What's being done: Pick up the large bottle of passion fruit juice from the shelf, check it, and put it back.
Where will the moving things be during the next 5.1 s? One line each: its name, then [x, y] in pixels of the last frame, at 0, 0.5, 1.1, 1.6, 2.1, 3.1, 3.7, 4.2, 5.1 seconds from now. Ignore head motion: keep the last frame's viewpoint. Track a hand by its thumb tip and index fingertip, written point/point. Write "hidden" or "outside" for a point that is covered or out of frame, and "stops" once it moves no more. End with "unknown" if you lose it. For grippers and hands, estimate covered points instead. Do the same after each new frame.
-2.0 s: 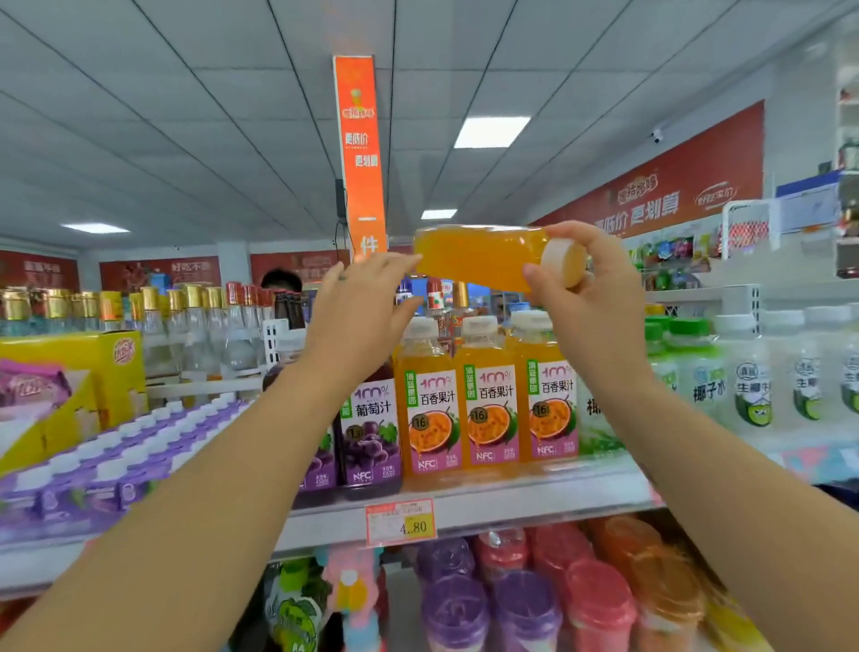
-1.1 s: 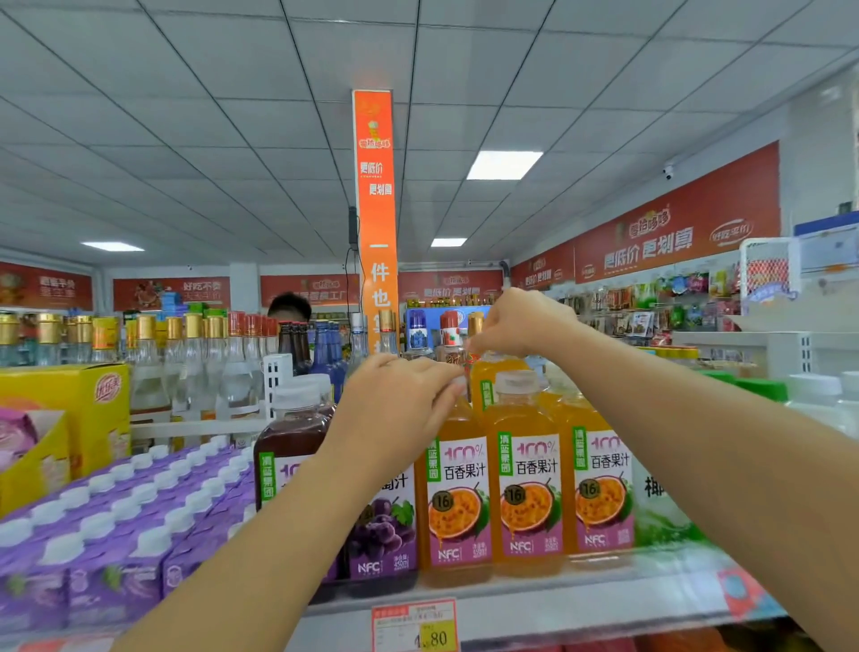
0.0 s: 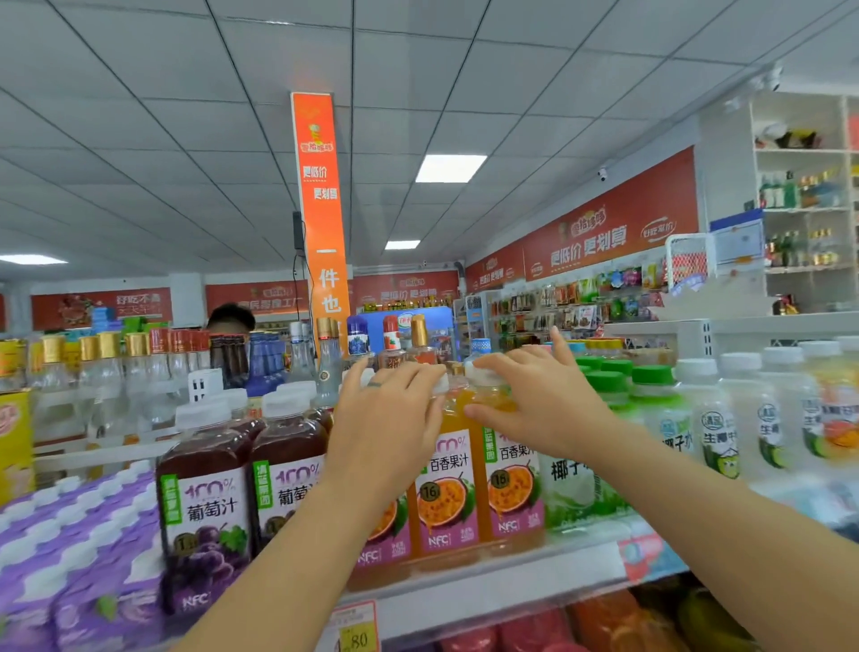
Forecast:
passion fruit juice bottle: [510, 464] [512, 463] outside outside outside outside outside outside outside
left hand: [438, 396]/[439, 376] [442, 390]/[440, 355] outside/[538, 597] outside outside outside outside outside outside
right hand: [461, 400]/[468, 354] [469, 458]/[477, 361] [523, 649]/[562, 534] outside outside outside outside outside outside

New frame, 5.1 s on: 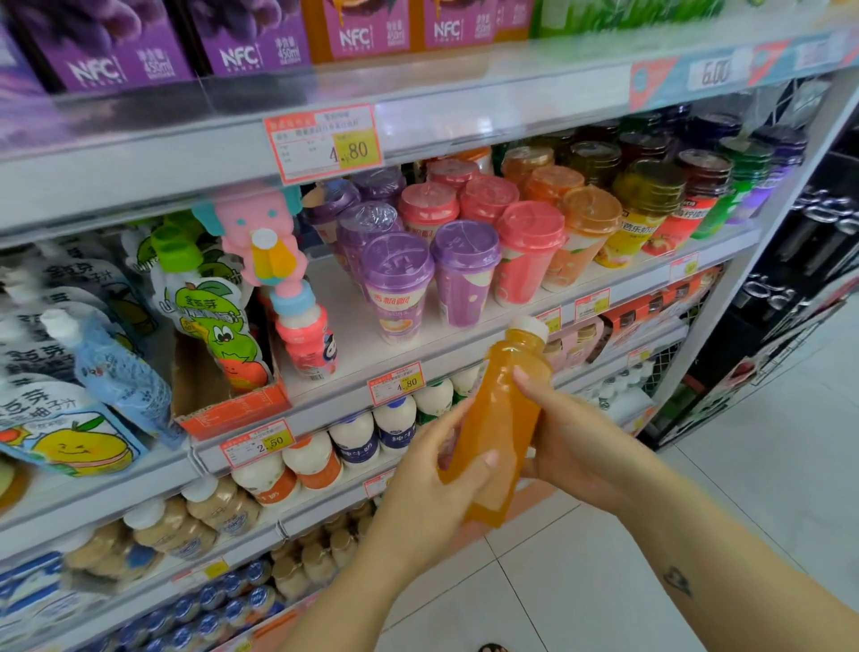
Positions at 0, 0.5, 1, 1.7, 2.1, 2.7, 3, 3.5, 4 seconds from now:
passion fruit juice bottle: [499, 423] [503, 310] outside outside outside stops
passion fruit juice bottle: outside outside outside hidden hidden outside outside outside [503, 225]
left hand: [499, 447]/[486, 386] [478, 313]/[515, 318] [515, 20]/outside outside outside outside outside unknown
right hand: [508, 375]/[477, 392] [571, 214]/[541, 187] outside outside outside outside outside outside [657, 102]/[644, 84]

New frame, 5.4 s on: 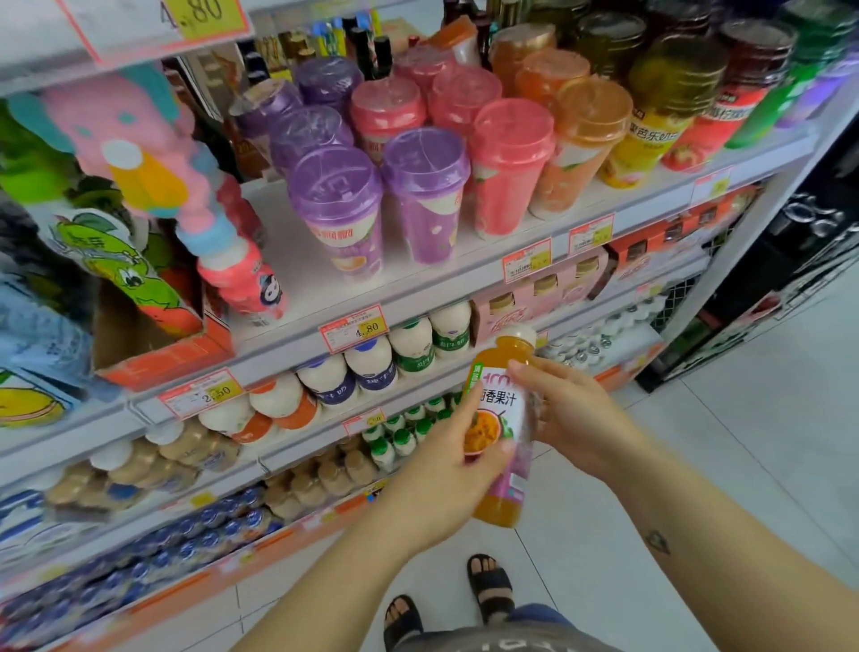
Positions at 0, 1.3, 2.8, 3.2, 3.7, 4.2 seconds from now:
passion fruit juice bottle: [497, 423] [468, 430] [486, 389] [460, 380] [499, 173] hidden
left hand: [517, 431]/[489, 360] [447, 420]/[472, 403] [434, 353]/[454, 354] [456, 335]/[441, 315] [561, 212]/[509, 88] unknown
right hand: [503, 368]/[490, 368] [510, 363]/[489, 366] [504, 402]/[454, 342] [495, 343]/[459, 326] [496, 109]/[484, 42] unknown

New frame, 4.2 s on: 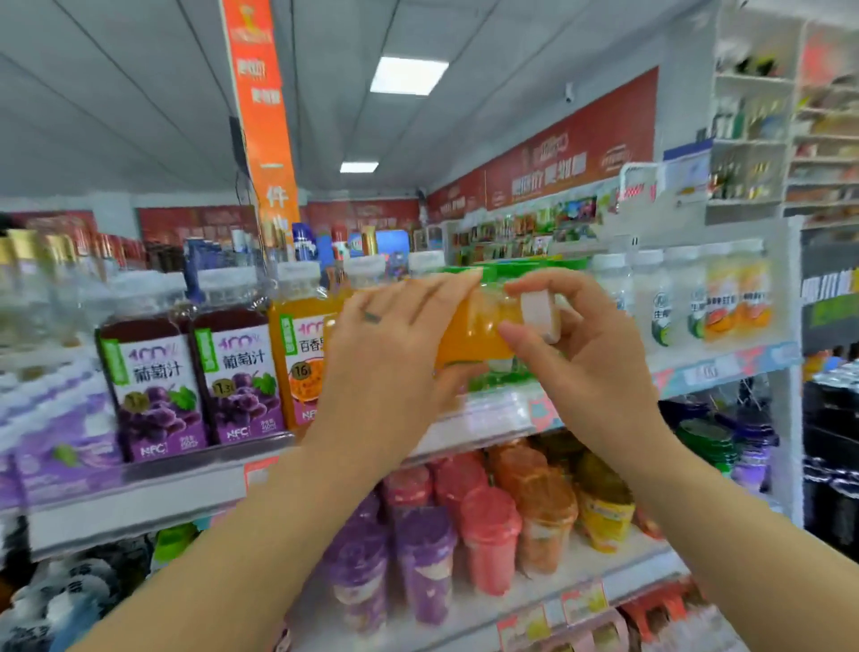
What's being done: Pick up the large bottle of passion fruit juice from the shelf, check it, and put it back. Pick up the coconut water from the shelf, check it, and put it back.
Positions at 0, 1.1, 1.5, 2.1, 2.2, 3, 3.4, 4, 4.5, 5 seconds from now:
passion fruit juice bottle: [456, 327] [406, 269] [405, 283] hidden hidden hidden hidden hidden hidden hidden
green-capped coconut water bottle: [484, 332] [484, 332] [484, 332] [484, 332] [486, 337] outside outside outside outside outside
left hand: [488, 364]/[466, 265] [372, 263]/[369, 266] [372, 261]/[368, 266] [401, 304]/[402, 273] [400, 309]/[402, 277] outside outside outside outside outside/[773, 647]
right hand: [499, 321]/[507, 290] [385, 247]/[391, 242] [381, 253]/[392, 268] [462, 284]/[469, 257] [462, 283]/[469, 259] [457, 642]/[469, 620] outside outside outside outside/[780, 636]

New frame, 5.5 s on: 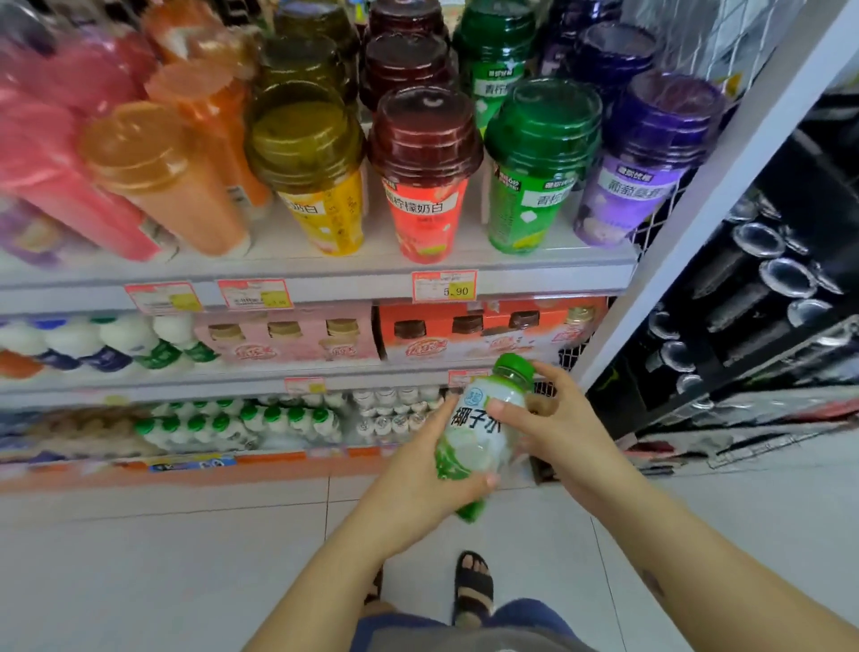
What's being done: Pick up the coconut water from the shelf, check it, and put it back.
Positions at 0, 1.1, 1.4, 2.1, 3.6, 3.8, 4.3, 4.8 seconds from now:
green-capped coconut water bottle: [482, 433] [435, 423] [436, 413] [449, 432] hidden hidden outside outside
left hand: [501, 473]/[475, 383] [399, 426]/[447, 435] [435, 443]/[418, 369] [357, 407]/[376, 362] unknown
right hand: [482, 404]/[511, 360] [470, 365]/[471, 341] [463, 368]/[471, 345] [444, 412]/[396, 386] unknown

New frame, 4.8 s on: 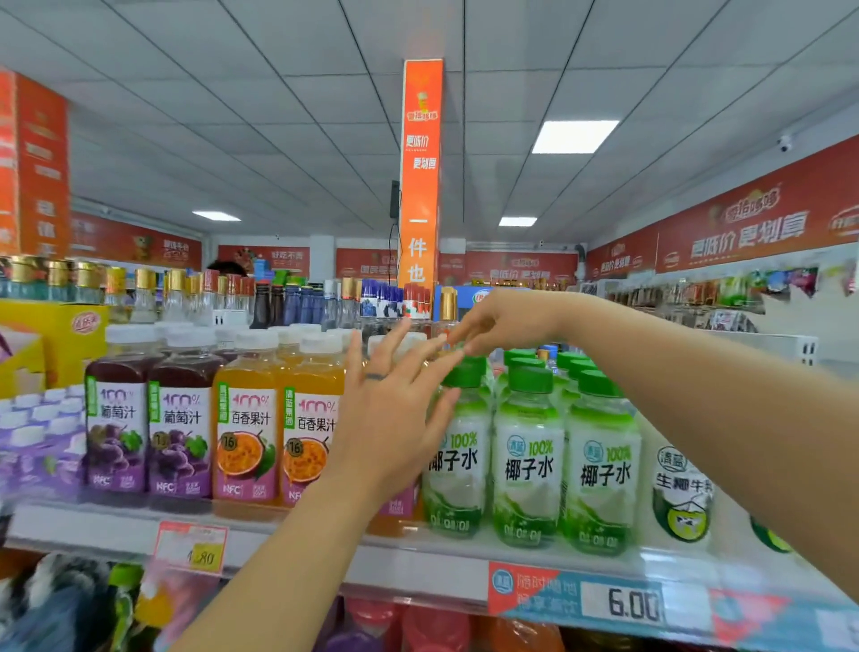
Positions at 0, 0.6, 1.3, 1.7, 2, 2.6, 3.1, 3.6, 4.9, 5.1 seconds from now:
green-capped coconut water bottle: hidden [478, 351] [592, 426] outside outside outside outside outside outside outside
left hand: [457, 384]/[457, 347] [461, 392]/[460, 359] [517, 468]/[480, 383] outside outside outside outside outside outside outside
right hand: [462, 349]/[446, 345] [471, 330]/[461, 305] [674, 404]/[684, 363] outside outside outside outside outside outside outside

